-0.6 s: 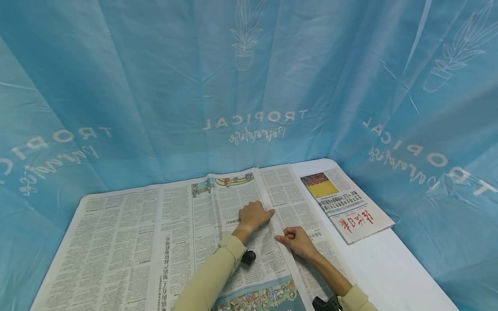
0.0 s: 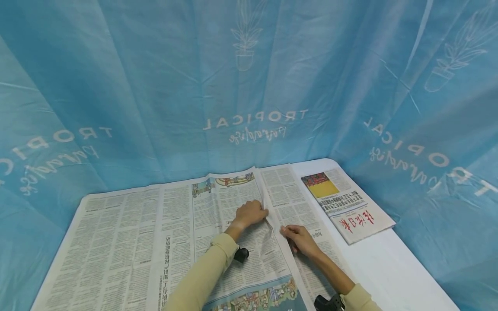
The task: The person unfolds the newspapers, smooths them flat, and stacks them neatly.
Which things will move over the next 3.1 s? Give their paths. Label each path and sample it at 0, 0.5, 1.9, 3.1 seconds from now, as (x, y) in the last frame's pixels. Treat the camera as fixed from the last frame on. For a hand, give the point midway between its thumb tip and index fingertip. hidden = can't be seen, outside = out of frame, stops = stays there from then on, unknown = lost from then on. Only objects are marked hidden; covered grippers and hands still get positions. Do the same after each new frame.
newspaper sheet with cartoon illustrations: (240, 244) (240, 244) (239, 246) (223, 241)
left hand: (264, 214) (261, 213) (230, 212) (163, 228)
right hand: (282, 234) (281, 235) (280, 234) (284, 223)

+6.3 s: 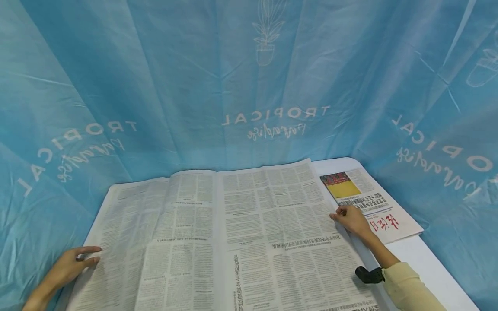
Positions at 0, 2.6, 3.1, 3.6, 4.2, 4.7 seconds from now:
right hand: (335, 217) (337, 217) (337, 217) (338, 216) (353, 225) (354, 225)

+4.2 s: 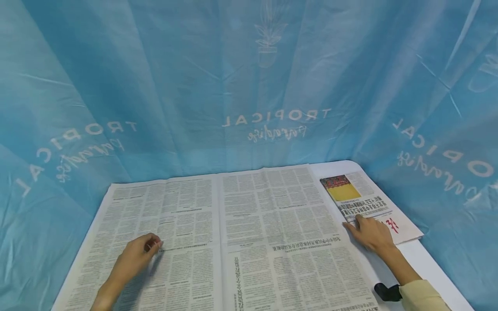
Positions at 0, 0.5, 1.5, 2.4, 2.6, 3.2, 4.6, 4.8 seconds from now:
newspaper with red masthead and yellow photo: (368, 206) (368, 206) (369, 206) (359, 214) (349, 220) (323, 229) (281, 245) (277, 247)
left hand: (163, 246) (194, 248) (229, 238) stops
right hand: (352, 228) (354, 229) (358, 229) (349, 238) (340, 243) (313, 254) (265, 274) (260, 276)

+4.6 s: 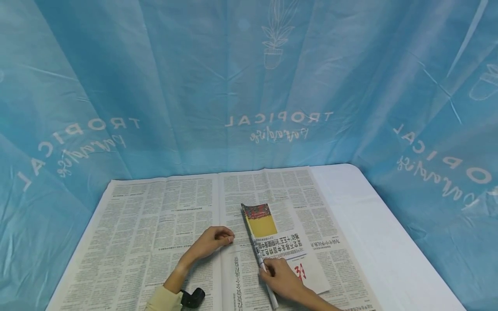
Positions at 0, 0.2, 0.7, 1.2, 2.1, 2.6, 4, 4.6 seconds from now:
newspaper with red masthead and yellow photo: (282, 245) (278, 247) (267, 250) (256, 253) (253, 256) (251, 256) (242, 261) (243, 261)
left hand: (233, 238) (233, 237) (230, 229) (229, 225) (223, 221) (221, 223) (216, 221) (223, 220)
right hand: (265, 274) (260, 276) (248, 281) (237, 288) (233, 293) (235, 295) (266, 270) (265, 270)

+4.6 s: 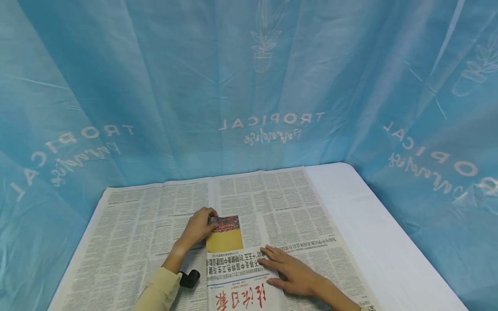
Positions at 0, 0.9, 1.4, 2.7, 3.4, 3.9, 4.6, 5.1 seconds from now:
left hand: (219, 222) (230, 219) (234, 219) (227, 214) (223, 216) (216, 224) (212, 234) (193, 241)
right hand: (263, 270) (263, 270) (263, 270) (274, 245) (265, 259) (274, 259) (275, 258) (279, 257)

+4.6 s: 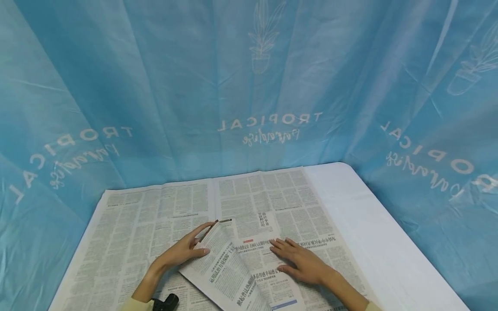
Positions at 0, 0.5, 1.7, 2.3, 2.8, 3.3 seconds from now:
left hand: (212, 235) (193, 242) (183, 243) (180, 245) (174, 249) (173, 251)
right hand: (275, 258) (279, 257) (290, 259) (290, 260) (291, 245) (286, 240)

